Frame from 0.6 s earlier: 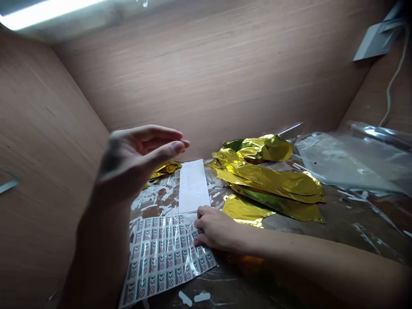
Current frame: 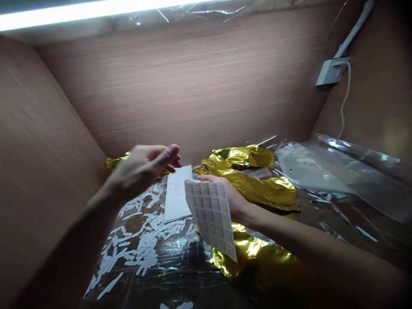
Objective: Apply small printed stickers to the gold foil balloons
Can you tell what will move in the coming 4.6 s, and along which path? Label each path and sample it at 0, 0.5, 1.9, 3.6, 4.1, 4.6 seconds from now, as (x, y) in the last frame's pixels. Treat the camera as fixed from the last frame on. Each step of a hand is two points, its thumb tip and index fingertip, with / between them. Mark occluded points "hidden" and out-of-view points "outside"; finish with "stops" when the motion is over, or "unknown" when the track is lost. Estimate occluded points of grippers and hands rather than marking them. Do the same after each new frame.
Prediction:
sheet of printed CE stickers: (211, 216) (220, 199) hidden outside (104, 254) outside
left hand: (181, 151)/(180, 164) (217, 190)/(210, 178) unknown
right hand: (199, 199)/(195, 199) (231, 176)/(221, 174) unknown

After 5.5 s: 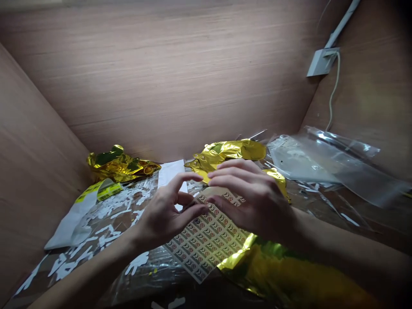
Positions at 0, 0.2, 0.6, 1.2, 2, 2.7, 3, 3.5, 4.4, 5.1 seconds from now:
sheet of printed CE stickers: (207, 236) (199, 230) (197, 222) (201, 205) (222, 204) (210, 212) (208, 209) (216, 223) (198, 228) (206, 205)
left hand: (208, 208)/(202, 184) (204, 202)/(199, 184) (199, 209)/(198, 193) (193, 193)/(196, 185) (177, 207)/(188, 188) (200, 214)/(218, 203) (204, 213)/(207, 200) (205, 214)/(206, 214) (209, 213)/(207, 217) (194, 207)/(197, 193)
right hand: (215, 198)/(207, 189) (208, 198)/(201, 188) (209, 195)/(203, 197) (214, 184)/(216, 162) (233, 183)/(226, 186) (214, 190)/(210, 186) (207, 214)/(201, 199) (219, 207)/(212, 203) (211, 216)/(208, 209) (221, 181)/(220, 183)

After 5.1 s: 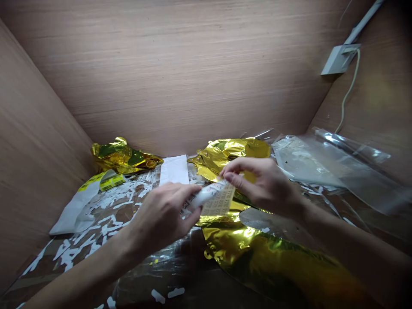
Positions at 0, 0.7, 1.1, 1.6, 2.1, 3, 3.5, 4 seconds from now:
sheet of printed CE stickers: (209, 202) (183, 189) (181, 194) stops
left hand: (197, 203)/(200, 189) (190, 215)/(193, 203) (200, 209)/(201, 210) (201, 230)/(202, 234) (196, 230)/(203, 229) (215, 275)/(218, 252) (216, 268)/(218, 251) (215, 269)/(218, 254)
right hand: (227, 178)/(225, 180) (220, 208)/(224, 215) (202, 210)/(204, 214) (204, 229)/(201, 230) (203, 226)/(201, 226) (208, 215)/(211, 220) stops

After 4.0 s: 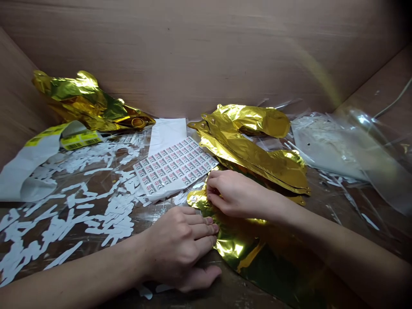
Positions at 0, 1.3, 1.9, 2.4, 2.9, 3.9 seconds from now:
sheet of printed CE stickers: (175, 167) (175, 167) (175, 167) (175, 167) (175, 167) (177, 159)
gold foil number balloon: (254, 245) (254, 245) (254, 247) (273, 169) (285, 121) (316, 133)
left hand: (221, 268)/(223, 246) (221, 258)/(213, 249) (216, 250)/(221, 242) (218, 251)/(216, 242) (215, 244)/(219, 238) (183, 185)/(175, 176)
right hand: (209, 194)/(216, 200) (252, 279)/(237, 256) (267, 262)/(284, 274) unknown

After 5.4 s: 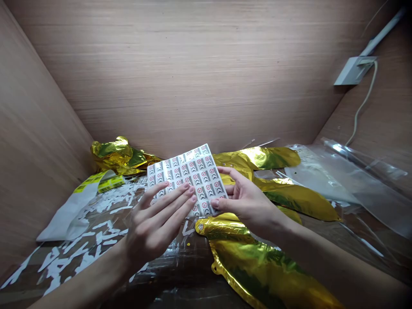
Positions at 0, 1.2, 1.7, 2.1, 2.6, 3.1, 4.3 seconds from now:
sheet of printed CE stickers: (187, 180) (180, 191) (199, 203) (207, 190) (203, 211) (196, 221) (196, 227)
left hand: (184, 212)/(199, 203) (188, 220)/(199, 210) (201, 227)/(201, 211) (207, 230)/(208, 212) (196, 222)/(203, 216) (198, 221)/(205, 216) (200, 227)/(202, 232)
right hand: (210, 202)/(212, 172) (200, 227)/(197, 200) (219, 208)/(203, 206) (225, 218)/(207, 207) (205, 227)/(200, 211) (212, 215)/(211, 219) (210, 226)/(210, 226)

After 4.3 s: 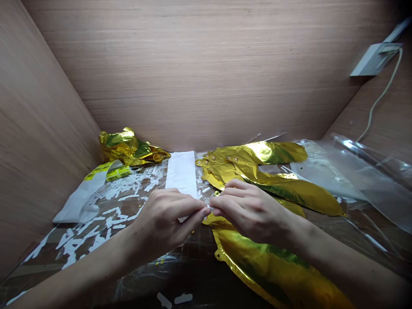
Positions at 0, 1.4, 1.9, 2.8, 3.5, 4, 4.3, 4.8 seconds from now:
sheet of printed CE stickers: (203, 211) (194, 224) (193, 224) (191, 222) (194, 185) (191, 194) stops
left hand: (206, 213)/(207, 218) (203, 220)/(207, 227) (202, 224)/(209, 223) (204, 220)/(211, 221) (188, 191)/(194, 188) (209, 217)/(204, 212) (211, 221)/(213, 213) (211, 223)/(211, 215)
right hand: (216, 213)/(215, 213) (215, 219)/(215, 221) (215, 221)/(216, 223) (215, 212)/(210, 216) (220, 197)/(225, 202) (218, 214)/(226, 219) (218, 217)/(225, 221) (218, 222)/(225, 227)

